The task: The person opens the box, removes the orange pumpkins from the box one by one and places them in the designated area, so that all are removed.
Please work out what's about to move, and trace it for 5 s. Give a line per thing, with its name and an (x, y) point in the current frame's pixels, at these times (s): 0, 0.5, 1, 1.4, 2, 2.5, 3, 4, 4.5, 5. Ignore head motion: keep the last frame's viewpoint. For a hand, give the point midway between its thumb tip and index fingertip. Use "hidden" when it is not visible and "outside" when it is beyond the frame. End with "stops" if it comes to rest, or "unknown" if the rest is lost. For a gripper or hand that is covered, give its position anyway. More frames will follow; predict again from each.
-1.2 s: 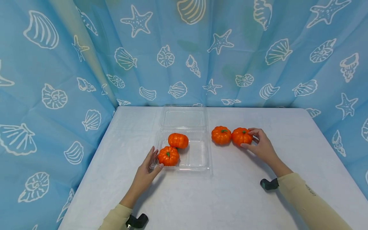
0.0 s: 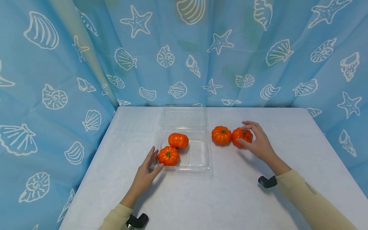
small orange pumpkin: (178, 141) (178, 141) (178, 141) (178, 141) (178, 141) (178, 140) (178, 140) (184, 141) (189, 144) (190, 145)
right hand: (239, 134) (228, 136) (213, 139) (199, 141) (186, 140) (180, 141) (180, 143) (186, 142) (190, 142) (193, 143)

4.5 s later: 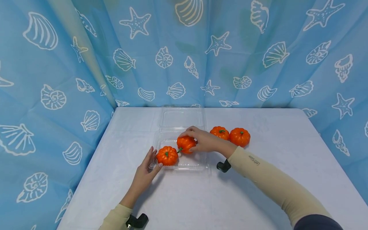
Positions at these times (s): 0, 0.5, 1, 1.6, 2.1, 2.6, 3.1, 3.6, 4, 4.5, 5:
small orange pumpkin: (186, 144) (188, 146) (188, 147) (188, 146) (192, 144) (205, 139) (216, 141) (222, 148) (221, 151) stops
right hand: (188, 143) (191, 144) (190, 146) (191, 145) (195, 142) (207, 138) (221, 139) (227, 146) (227, 149) stops

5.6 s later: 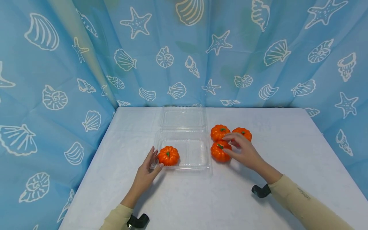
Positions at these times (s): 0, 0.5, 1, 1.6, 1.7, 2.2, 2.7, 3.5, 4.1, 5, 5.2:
small orange pumpkin: (168, 156) (168, 156) (168, 156) (168, 156) (168, 156) (168, 156) (169, 156) (177, 153) (186, 149) stops
right hand: (224, 144) (211, 141) (196, 140) (184, 139) (182, 140) (173, 146) (171, 152) (180, 151) (188, 146) stops

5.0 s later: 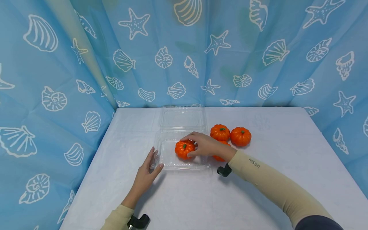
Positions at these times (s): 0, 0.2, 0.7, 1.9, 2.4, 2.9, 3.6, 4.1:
small orange pumpkin: (185, 149) (185, 149) (186, 147) (211, 139) (229, 136) (242, 142) (246, 152) (243, 153)
right hand: (187, 147) (188, 147) (190, 145) (214, 137) (232, 134) (245, 140) (247, 150) (245, 150)

